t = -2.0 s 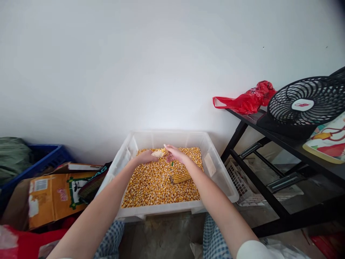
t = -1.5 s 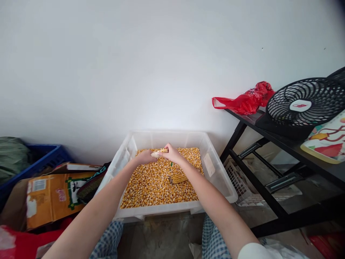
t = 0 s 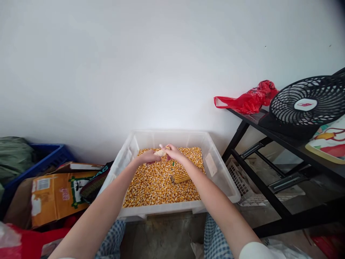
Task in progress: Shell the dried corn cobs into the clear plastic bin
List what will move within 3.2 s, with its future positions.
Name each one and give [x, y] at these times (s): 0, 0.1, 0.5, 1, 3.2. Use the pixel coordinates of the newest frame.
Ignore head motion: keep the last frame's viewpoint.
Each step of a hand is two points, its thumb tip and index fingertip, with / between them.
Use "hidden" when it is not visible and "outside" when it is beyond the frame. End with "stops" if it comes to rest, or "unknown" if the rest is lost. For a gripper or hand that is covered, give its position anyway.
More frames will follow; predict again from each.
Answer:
left hand: [161, 160]/[157, 162] [161, 160]/[158, 162] [165, 162]/[162, 162] [160, 143]/[158, 153] [160, 143]/[161, 148]
right hand: [162, 148]/[164, 150] [162, 147]/[164, 150] [167, 141]/[169, 152] [174, 137]/[170, 150] [162, 149]/[162, 151]

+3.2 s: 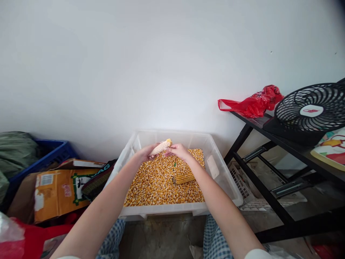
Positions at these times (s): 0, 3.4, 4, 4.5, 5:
left hand: [163, 143]/[164, 149] [177, 174]/[178, 169] [178, 165]/[177, 161] [173, 165]/[172, 166] [171, 164]/[171, 162]

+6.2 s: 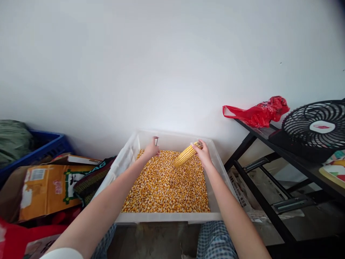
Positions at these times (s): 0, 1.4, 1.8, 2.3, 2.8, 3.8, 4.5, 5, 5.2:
full yellow corn cob: [186, 155] hidden hidden [150, 143] [151, 142] [153, 139] stops
small green-handled screwdriver: [156, 143] [171, 148] [171, 145] [184, 142] [168, 150] [165, 154] stops
right hand: [193, 144]/[197, 141] [172, 149]/[172, 152] [174, 146]/[171, 150] [186, 138]/[180, 141] [170, 151]/[167, 153] [167, 156]/[163, 157] [167, 157]/[165, 157] stops

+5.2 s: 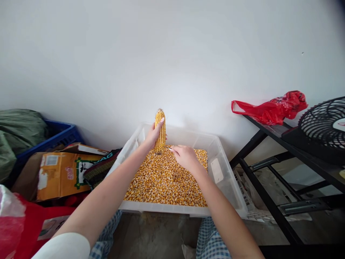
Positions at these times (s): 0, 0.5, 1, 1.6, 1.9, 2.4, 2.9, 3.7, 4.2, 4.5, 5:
left hand: [163, 121]/[163, 125] [156, 119]/[158, 125] [151, 124]/[158, 129] [157, 119]/[160, 126] [156, 119]/[159, 124] [155, 118]/[159, 124] [155, 118]/[159, 125] [149, 121]/[156, 126] [151, 121]/[158, 127] [151, 119]/[159, 125] [158, 120]/[163, 125]

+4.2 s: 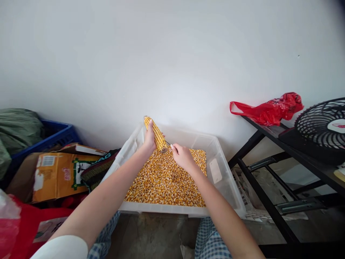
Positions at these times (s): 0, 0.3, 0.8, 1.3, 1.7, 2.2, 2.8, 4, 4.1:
full yellow corn cob: [156, 135] [155, 133] [158, 132] [165, 136] [163, 134] [174, 143] [177, 149] [158, 132] [158, 132]
small green-handled screwdriver: [170, 145] [169, 146] [168, 150] [166, 157] [166, 154] [168, 160] [166, 166] [167, 151] [167, 151]
left hand: [151, 121]/[157, 127] [150, 119]/[158, 126] [158, 121]/[162, 125] [169, 127]/[171, 132] [167, 125]/[168, 130] [181, 146]/[180, 143] [181, 151]/[181, 147] [159, 121]/[160, 126] [159, 121]/[160, 126]
right hand: [172, 147]/[172, 152] [171, 149]/[171, 155] [169, 151]/[168, 157] [169, 157]/[167, 161] [169, 155]/[169, 160] [169, 161]/[169, 165] [164, 167]/[165, 169] [169, 153]/[169, 157] [169, 152]/[169, 156]

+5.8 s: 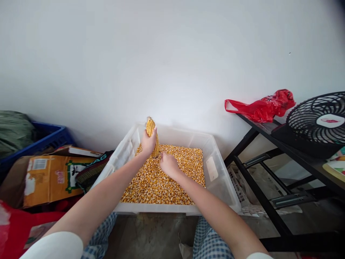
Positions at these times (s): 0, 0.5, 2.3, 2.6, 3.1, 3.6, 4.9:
full yellow corn cob: [153, 137] [153, 137] hidden [146, 133] stops
small green-handled screwdriver: hidden hidden [166, 145] [166, 145] [165, 146] [160, 149] [161, 150]
right hand: [162, 157]/[162, 158] [162, 157]/[162, 158] [165, 146]/[164, 147] [165, 145]/[164, 147] [165, 146]/[163, 149] [160, 152]/[162, 158] [164, 152]/[162, 158]

